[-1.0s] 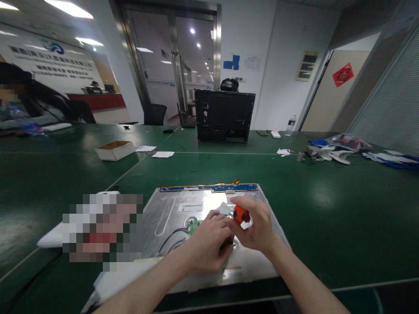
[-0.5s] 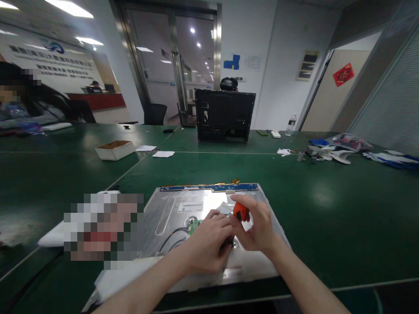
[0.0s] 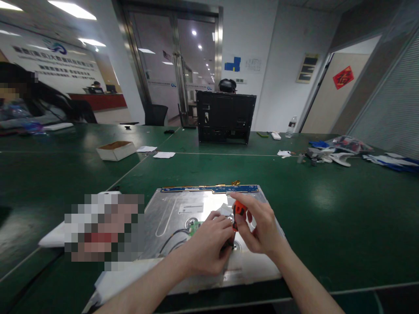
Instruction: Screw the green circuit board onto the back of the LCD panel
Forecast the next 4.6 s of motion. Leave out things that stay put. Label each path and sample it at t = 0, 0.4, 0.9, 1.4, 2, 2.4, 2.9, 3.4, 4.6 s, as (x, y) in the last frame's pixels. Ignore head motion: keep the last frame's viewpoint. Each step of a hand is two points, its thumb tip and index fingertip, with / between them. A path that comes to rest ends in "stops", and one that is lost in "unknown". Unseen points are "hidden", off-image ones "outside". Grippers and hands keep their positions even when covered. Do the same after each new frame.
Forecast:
orange-handled screwdriver: (238, 215) (241, 218) (241, 223) (244, 222) (245, 220) (243, 218) (245, 218) (246, 222) (244, 218)
right hand: (241, 220)/(230, 199) (237, 225)/(234, 202) (232, 226)/(233, 207) (234, 222)/(236, 207) (238, 220)/(239, 205) (242, 224)/(238, 202) (237, 222)/(238, 204) (237, 220)/(238, 206) (242, 221)/(239, 204)

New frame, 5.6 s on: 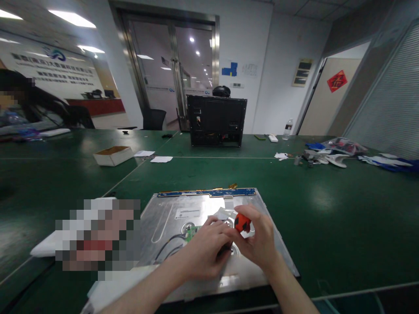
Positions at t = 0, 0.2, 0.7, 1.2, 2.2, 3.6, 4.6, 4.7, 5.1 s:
orange-handled screwdriver: (240, 225) (236, 222) (240, 224) (241, 225) (238, 220) (233, 218) (233, 218) (232, 219) (240, 219)
right hand: (230, 228)/(233, 214) (239, 226)/(230, 207) (231, 225)/(231, 210) (230, 224)/(232, 212) (237, 226)/(232, 210) (236, 223)/(231, 204) (235, 220)/(230, 207) (237, 221)/(230, 206) (232, 223)/(240, 209)

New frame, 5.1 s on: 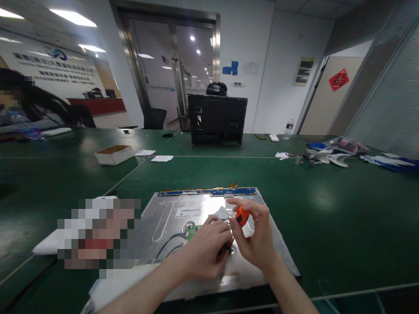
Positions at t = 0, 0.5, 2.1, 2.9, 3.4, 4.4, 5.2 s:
orange-handled screwdriver: (240, 218) (238, 218) (235, 216) (241, 219) (240, 218) (232, 220) (231, 218)
right hand: (233, 222)/(241, 209) (231, 223)/(238, 206) (239, 221)/(234, 204) (235, 222)/(239, 210) (229, 212)/(240, 215) (222, 219)/(234, 220) (223, 224)/(225, 214)

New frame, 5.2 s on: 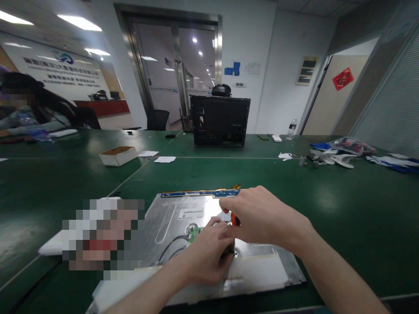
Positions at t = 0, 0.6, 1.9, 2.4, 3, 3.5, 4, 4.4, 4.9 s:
left hand: (227, 256)/(231, 258) (227, 257)/(231, 258) (228, 255)/(236, 253) (232, 254)/(235, 253) (227, 258)/(232, 256) (227, 255)/(233, 256) (232, 253)/(234, 253) (229, 255)/(235, 254) (231, 253)/(237, 253)
right hand: (227, 227)/(228, 216) (227, 223)/(233, 217) (230, 231)/(229, 218) (230, 229)/(229, 218) (230, 223)/(231, 217) (228, 225)/(229, 216) (231, 226)/(230, 218) (232, 226)/(232, 219) (237, 232)/(231, 222)

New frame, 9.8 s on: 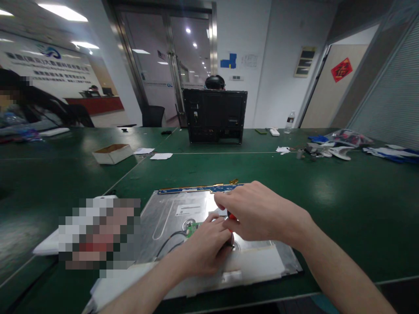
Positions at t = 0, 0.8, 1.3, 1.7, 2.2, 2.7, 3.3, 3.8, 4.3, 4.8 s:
orange-handled screwdriver: (232, 217) (237, 213) (282, 201) (267, 245) (265, 244) (279, 209) (303, 208) (324, 210) (328, 206) (302, 194)
LCD panel with green circuit board: (201, 235) (201, 235) (201, 235) (203, 237) (211, 232) (254, 222) (281, 217) (295, 209) (298, 208) (311, 203)
left hand: (226, 248)/(233, 248) (226, 255)/(232, 247) (171, 226)/(178, 217) (153, 277)/(160, 244) (169, 268)/(173, 236) (218, 264)/(221, 230) (254, 261)/(253, 224) (277, 246)/(269, 215) (279, 244)/(271, 214) (300, 237)/(286, 212)
right hand: (227, 219)/(226, 212) (232, 217)/(228, 207) (264, 194)/(271, 201) (267, 242)/(252, 230) (263, 242)/(259, 234) (270, 205)/(276, 212) (302, 208)/(295, 206) (318, 208)/(313, 207) (323, 205)/(321, 209) (295, 196)/(298, 199)

